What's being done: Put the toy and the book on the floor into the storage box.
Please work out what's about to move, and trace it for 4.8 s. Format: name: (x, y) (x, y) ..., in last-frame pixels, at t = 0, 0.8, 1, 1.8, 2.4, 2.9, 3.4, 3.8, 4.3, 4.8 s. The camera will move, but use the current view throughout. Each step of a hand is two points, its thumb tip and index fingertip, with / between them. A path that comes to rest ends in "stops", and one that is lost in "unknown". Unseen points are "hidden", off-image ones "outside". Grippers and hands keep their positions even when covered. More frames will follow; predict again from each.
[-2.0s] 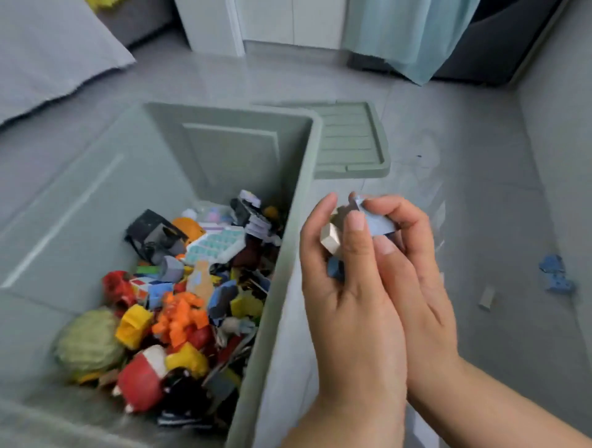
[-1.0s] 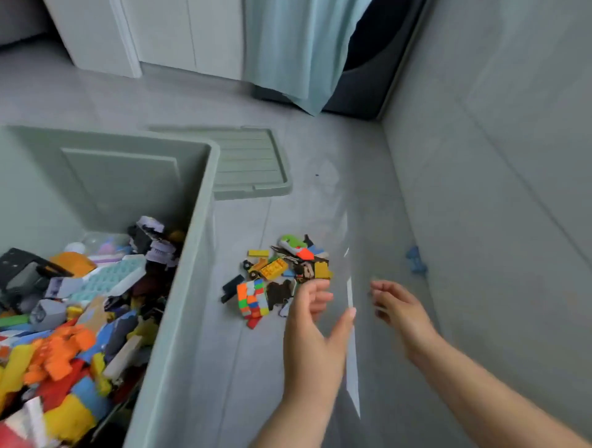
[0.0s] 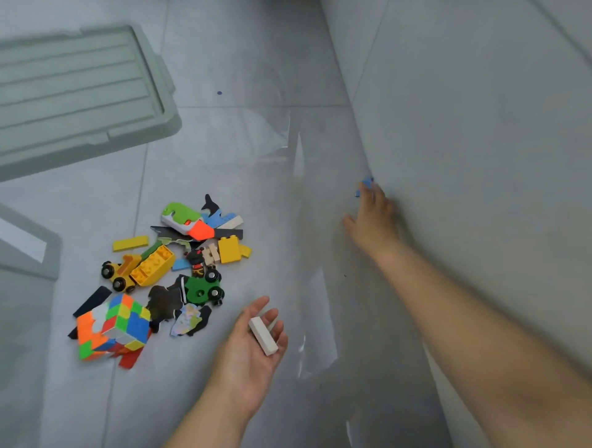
white rectangular block: (264, 335) (271, 359) (256, 376) outside hidden hidden hidden hidden hidden hidden
light blue brick and flat piece: (366, 186) (302, 268) (284, 267) (288, 313) outside outside outside outside outside hidden
Rubik's cube: (114, 328) (114, 328) (114, 328) (114, 328) (114, 328) (114, 328) (119, 383) outside (151, 439) (57, 316)
green toy car: (204, 289) (204, 289) (204, 289) (204, 289) (204, 289) (204, 289) (204, 289) (205, 291) (206, 294) outside
blue-faced flat animal piece: hidden hidden hidden hidden hidden hidden hidden hidden (169, 325) outside
left hand: (257, 302)/(272, 296) (257, 320)/(276, 314) (242, 332)/(263, 327) (133, 402)/(172, 376) (88, 429)/(146, 391) outside outside/(75, 432) outside outside unknown
right hand: (346, 212)/(363, 183) (301, 278)/(302, 257) (301, 281)/(292, 274) (267, 315)/(287, 283) outside/(134, 409) (98, 392)/(96, 317) outside/(63, 380) (126, 361)/(135, 299) (187, 348)/(174, 329) unknown

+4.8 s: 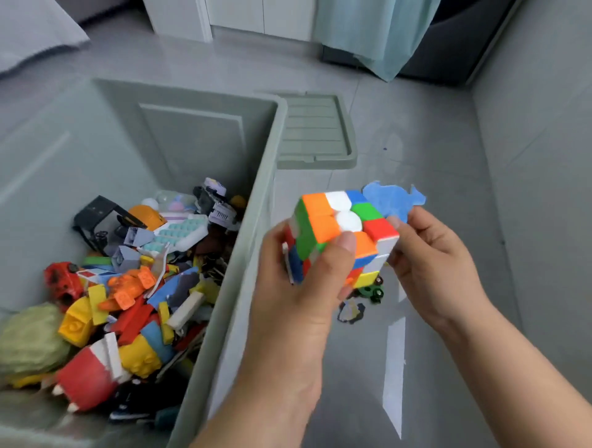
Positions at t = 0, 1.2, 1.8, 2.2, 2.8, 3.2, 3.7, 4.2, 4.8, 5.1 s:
Rubik's cube: (340, 238) (163, 191) stops
green toy car: (372, 290) (372, 290) (320, 337) (310, 349) hidden hidden hidden (277, 342) (127, 232) (121, 306)
pastel flat puzzle piece: (350, 311) (350, 311) (352, 305) (341, 303) (325, 347) (306, 344) (288, 354) (295, 356) hidden hidden
dark flat animal pieces: (334, 271) (334, 271) (334, 271) (337, 285) (314, 328) (300, 295) (294, 297) (314, 314) (130, 186) (137, 220)
left hand: (357, 254)/(331, 217) (389, 325)/(381, 314) (305, 313)/(325, 309) (292, 322)/(314, 317) (296, 305)/(333, 305) (309, 320)/(310, 325) (280, 329)/(279, 318) (292, 330)/(275, 315) (111, 206)/(66, 173) (163, 216)/(111, 175)
right hand: (385, 215)/(368, 223) (379, 313)/(385, 276) (343, 317)/(348, 277) (335, 310)/(331, 272) (312, 365)/(312, 298) (349, 309)/(354, 289) (289, 311)/(293, 281) (318, 324)/(309, 310) (83, 182)/(51, 165) (176, 167)/(136, 170)

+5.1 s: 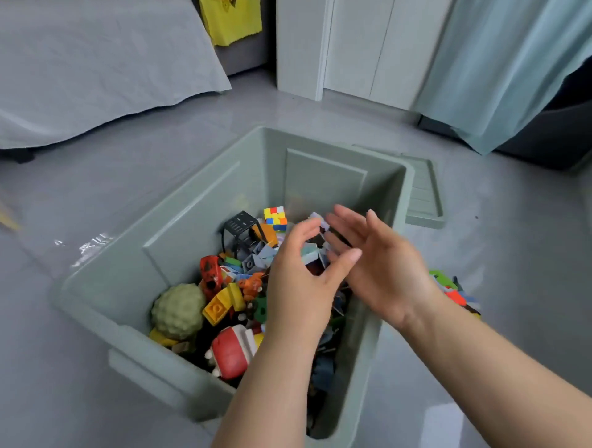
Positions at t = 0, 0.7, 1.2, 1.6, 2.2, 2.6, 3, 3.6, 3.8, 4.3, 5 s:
dark flat animal pieces: (306, 243) (282, 286) (282, 286) (282, 286) (282, 286) (282, 286) (282, 286) (282, 286) hidden hidden hidden
green and orange toy knife: (448, 287) (448, 287) (466, 306) (409, 389) (410, 398) (426, 407) (416, 398) (438, 308) (351, 247) (289, 279) (289, 279)
yellow square brick: hidden hidden hidden hidden (445, 368) (406, 412) (398, 401) (455, 353) (364, 280) (308, 306) (308, 306)
small black and red figure: (447, 316) (447, 316) (447, 316) (447, 316) (451, 350) (405, 382) (396, 374) hidden hidden hidden hidden
cream studded brick: (467, 318) (467, 318) (467, 318) (467, 318) (467, 318) (450, 319) (449, 346) (469, 294) (358, 221) (234, 257) (234, 257)
yellow rectangular block: hidden hidden hidden hidden (475, 331) (461, 330) (461, 360) (520, 310) (397, 232) hidden hidden
black rectangular block: hidden hidden hidden hidden (469, 320) (469, 320) (469, 320) hidden hidden hidden (454, 320)
left hand: (364, 248)/(333, 213) (459, 368)/(451, 357) (437, 340)/(434, 339) (395, 348)/(407, 352) (395, 344)/(411, 354) (406, 357)/(433, 361) (397, 346)/(415, 346) (455, 286)/(440, 267) (356, 207)/(342, 203) (436, 261)/(441, 251) (410, 324)/(417, 326)
right hand: (363, 213)/(331, 209) (443, 308)/(459, 283) (475, 321)/(480, 308) (446, 320)/(458, 303) (442, 358)/(450, 341) (450, 315)/(458, 304) (449, 345)/(451, 335) (484, 299)/(496, 283) (355, 226)/(370, 216) (475, 241)/(461, 233) (447, 322)/(445, 316)

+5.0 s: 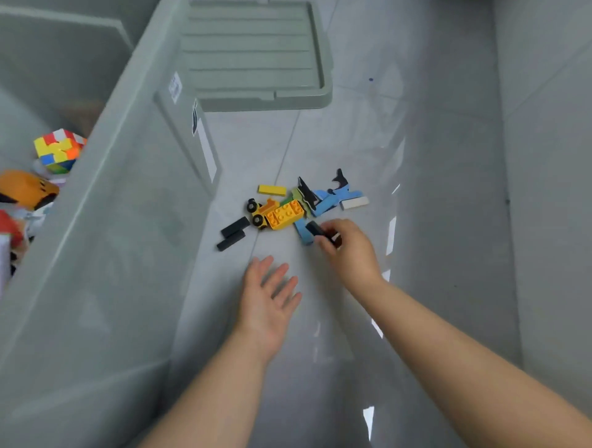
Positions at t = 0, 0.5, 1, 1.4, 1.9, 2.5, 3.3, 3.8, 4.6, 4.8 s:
black rectangular block: (322, 233) (244, 325) hidden hidden hidden hidden hidden hidden hidden hidden
yellow toy truck: (277, 214) (261, 218) (242, 339) (244, 336) (236, 328) (232, 307) (255, 313) (276, 279) outside outside
blue rectangular block: (303, 232) (303, 232) (303, 232) (291, 260) (233, 352) (248, 351) (268, 350) (304, 319) (65, 331) outside
pair of black rectangular blocks: (233, 234) (233, 234) (233, 234) (233, 234) (233, 234) (225, 336) (243, 348) (266, 311) (59, 338) outside
bunch of flat sea animal pieces: (320, 199) (320, 199) (320, 199) (320, 199) (320, 199) (320, 199) (296, 237) (337, 197) (68, 242) outside
left hand: (263, 257)/(279, 254) (219, 300)/(246, 290) (218, 303)/(256, 290) (208, 312)/(234, 296) (203, 315)/(220, 293) (196, 314)/(221, 287) (217, 310)/(238, 285) (217, 285)/(243, 259) outside (165, 252)/(203, 236)
right hand: (317, 236)/(317, 228) (270, 226)/(247, 208) (236, 370)/(211, 339) (289, 263)/(287, 238) (244, 241)/(242, 205) (198, 351)/(207, 316) (290, 252)/(285, 241) (331, 201)/(321, 189) outside (324, 188)/(322, 177)

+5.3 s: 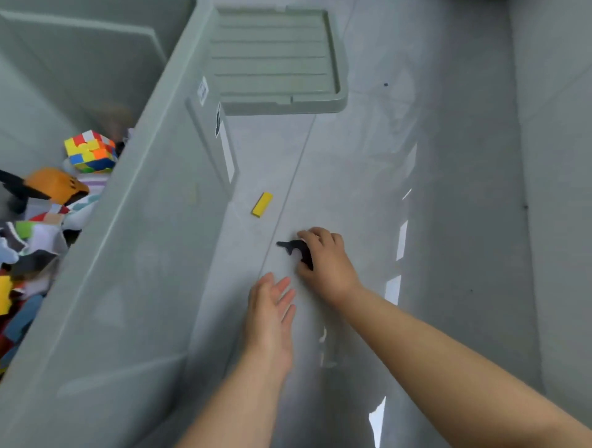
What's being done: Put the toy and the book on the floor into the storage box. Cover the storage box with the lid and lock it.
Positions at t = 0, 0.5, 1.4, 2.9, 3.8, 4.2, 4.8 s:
black flat dolphin piece: (297, 249) (311, 256) (260, 314) hidden hidden hidden hidden
green ribbed box lid: (273, 60) (273, 60) (273, 60) (273, 60) (273, 60) (273, 60) (261, 22)
left hand: (274, 280)/(280, 271) (261, 283)/(277, 280) (231, 278)/(250, 275) outside outside (326, 83)/(312, 80) (302, 98)/(281, 103)
right hand: (305, 260)/(301, 231) (313, 262)/(325, 227) (256, 321)/(258, 286) outside/(6, 255) (332, 66)/(319, 82) (355, 90)/(355, 97) (328, 103)/(325, 93)

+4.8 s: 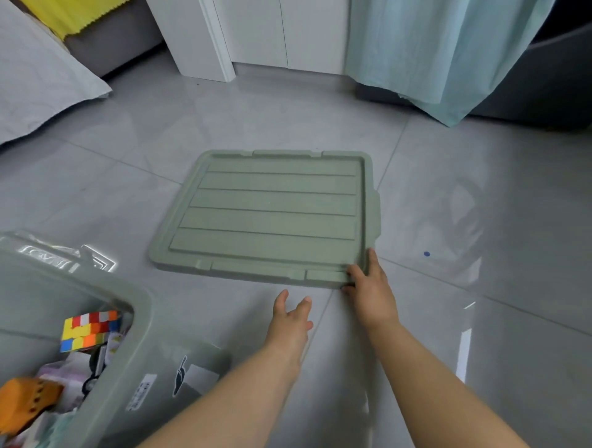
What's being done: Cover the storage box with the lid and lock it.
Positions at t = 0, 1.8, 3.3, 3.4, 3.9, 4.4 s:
green ribbed box lid: (271, 214) (83, 382) (115, 370) (115, 368) (121, 359) (129, 358)
left hand: (308, 299)/(288, 288) outside unknown

